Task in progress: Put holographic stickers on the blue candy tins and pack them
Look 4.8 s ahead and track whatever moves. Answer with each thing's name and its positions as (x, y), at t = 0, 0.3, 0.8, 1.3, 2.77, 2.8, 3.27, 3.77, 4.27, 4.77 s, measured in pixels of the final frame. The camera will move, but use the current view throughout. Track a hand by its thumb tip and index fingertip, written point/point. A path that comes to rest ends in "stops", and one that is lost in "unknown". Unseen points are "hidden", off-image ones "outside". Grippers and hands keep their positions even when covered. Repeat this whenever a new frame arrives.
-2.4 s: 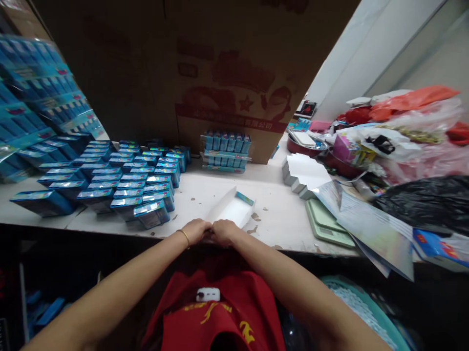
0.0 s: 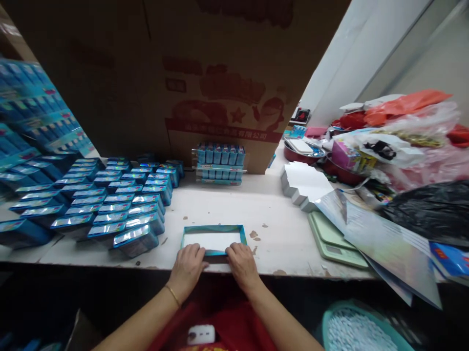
blue and white cardboard tray: (214, 240) (214, 244) (212, 252) (207, 250) (197, 247) (197, 247) (197, 247) (197, 247) (197, 247) (210, 259)
three blue candy tins: (141, 229) (141, 229) (141, 229) (141, 229) (141, 229) (141, 229) (142, 234) (168, 237) (218, 224) (217, 223)
left hand: (207, 257)/(204, 254) (207, 257)/(201, 259) (198, 236)/(200, 239) (190, 243)/(192, 239) (83, 254)/(72, 244) (94, 253)/(81, 244) (136, 253)/(120, 234) unknown
right hand: (227, 255)/(227, 254) (224, 257)/(229, 255) (226, 236)/(223, 237) (238, 228)/(238, 222) (152, 212)/(155, 207) (151, 211)/(154, 207) (147, 219)/(148, 219) (182, 217)/(175, 211) (232, 214)/(226, 208) (220, 216)/(224, 200)

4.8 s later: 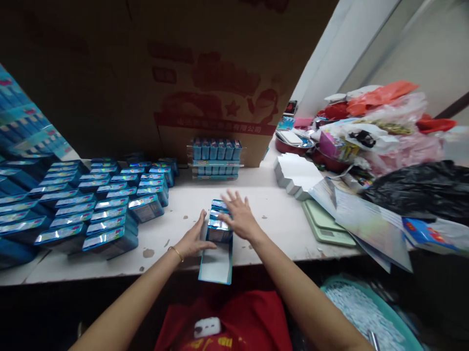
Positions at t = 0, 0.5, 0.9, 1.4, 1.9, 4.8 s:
blue and white cardboard tray: (217, 255) (220, 246) stops
three blue candy tins: (110, 234) (110, 234) (105, 234) (171, 277) (222, 257) (222, 251)
right hand: (223, 213)/(225, 197) (135, 220)/(133, 216) (112, 215)/(121, 208) unknown

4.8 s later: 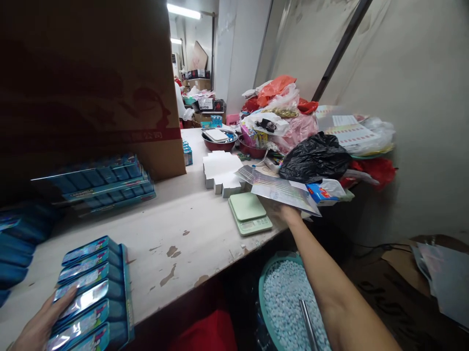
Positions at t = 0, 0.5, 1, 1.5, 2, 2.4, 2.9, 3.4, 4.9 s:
clear plastic sleeve: hidden (242, 202) (178, 222) (168, 254) outside outside (47, 311) outside (81, 251)

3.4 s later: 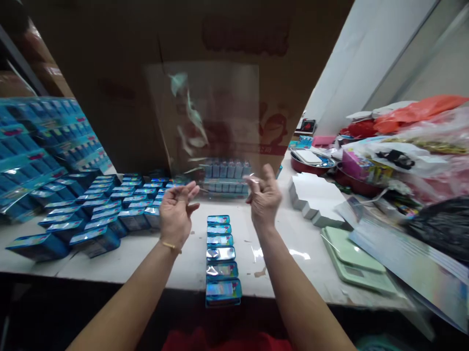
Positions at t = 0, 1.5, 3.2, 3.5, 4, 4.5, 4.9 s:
blue and white cardboard tray: (222, 267) (222, 267) (222, 267) (211, 265) (202, 262) stops
three blue candy tins: (219, 232) (219, 232) (219, 232) (224, 239) (220, 243) stops
three blue candy tins: (222, 276) (222, 276) (222, 276) (193, 265) (184, 259) stops
clear plastic sleeve: (210, 127) (221, 216) hidden (209, 256) (200, 256) stops
left hand: (189, 190)/(184, 188) (208, 228)/(207, 233) unknown
right hand: (250, 182)/(259, 172) (238, 228)/(236, 236) unknown

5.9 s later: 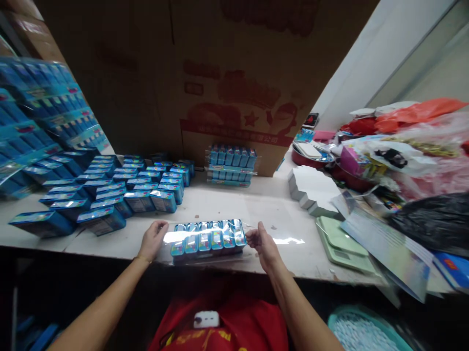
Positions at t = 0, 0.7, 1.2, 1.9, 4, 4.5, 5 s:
blue and white cardboard tray: (209, 247) (210, 246) (212, 235) (234, 146) stops
three blue candy tins: (228, 235) (228, 235) (231, 219) (250, 135) (249, 139) stops
three blue candy tins: (191, 241) (192, 240) (194, 222) (223, 131) (223, 136) stops
clear plastic sleeve: (208, 240) (210, 239) (213, 224) (235, 138) stops
white cardboard tray blank: (316, 184) (316, 184) (316, 184) (316, 184) (322, 180) (213, 245) (212, 245)
left hand: (169, 225)/(170, 226) (153, 226)/(165, 235) (178, 202)/(176, 209) (213, 110)/(209, 119) unknown
right hand: (257, 223)/(247, 233) (255, 225)/(250, 234) (249, 204)/(251, 208) (269, 120)/(268, 124) (333, 201)/(325, 197) (206, 300)/(200, 289) (235, 284)/(225, 272)

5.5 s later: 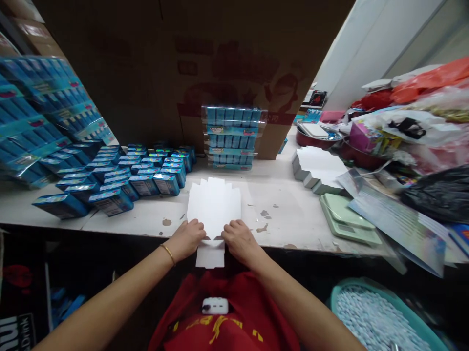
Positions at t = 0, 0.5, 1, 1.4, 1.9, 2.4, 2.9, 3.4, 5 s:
white cardboard tray blank: (214, 214) (213, 214) (213, 203) (213, 202) (209, 205) (208, 206) (210, 232) (218, 261) (222, 266)
left hand: (204, 236)/(203, 241) (211, 236)/(208, 240) (216, 230)/(210, 237) (210, 228)/(212, 229) (212, 239)/(213, 239) (195, 217)/(199, 201) (195, 210)/(196, 203) (199, 221)/(206, 216) (213, 213)/(209, 222)
right hand: (226, 236)/(227, 240) (218, 257)/(213, 241) (226, 235)/(217, 226) (222, 234)/(216, 228) (224, 233)/(224, 238) (211, 238)/(209, 240) (205, 276)/(205, 272) (218, 223)/(213, 222) (223, 217)/(225, 220)

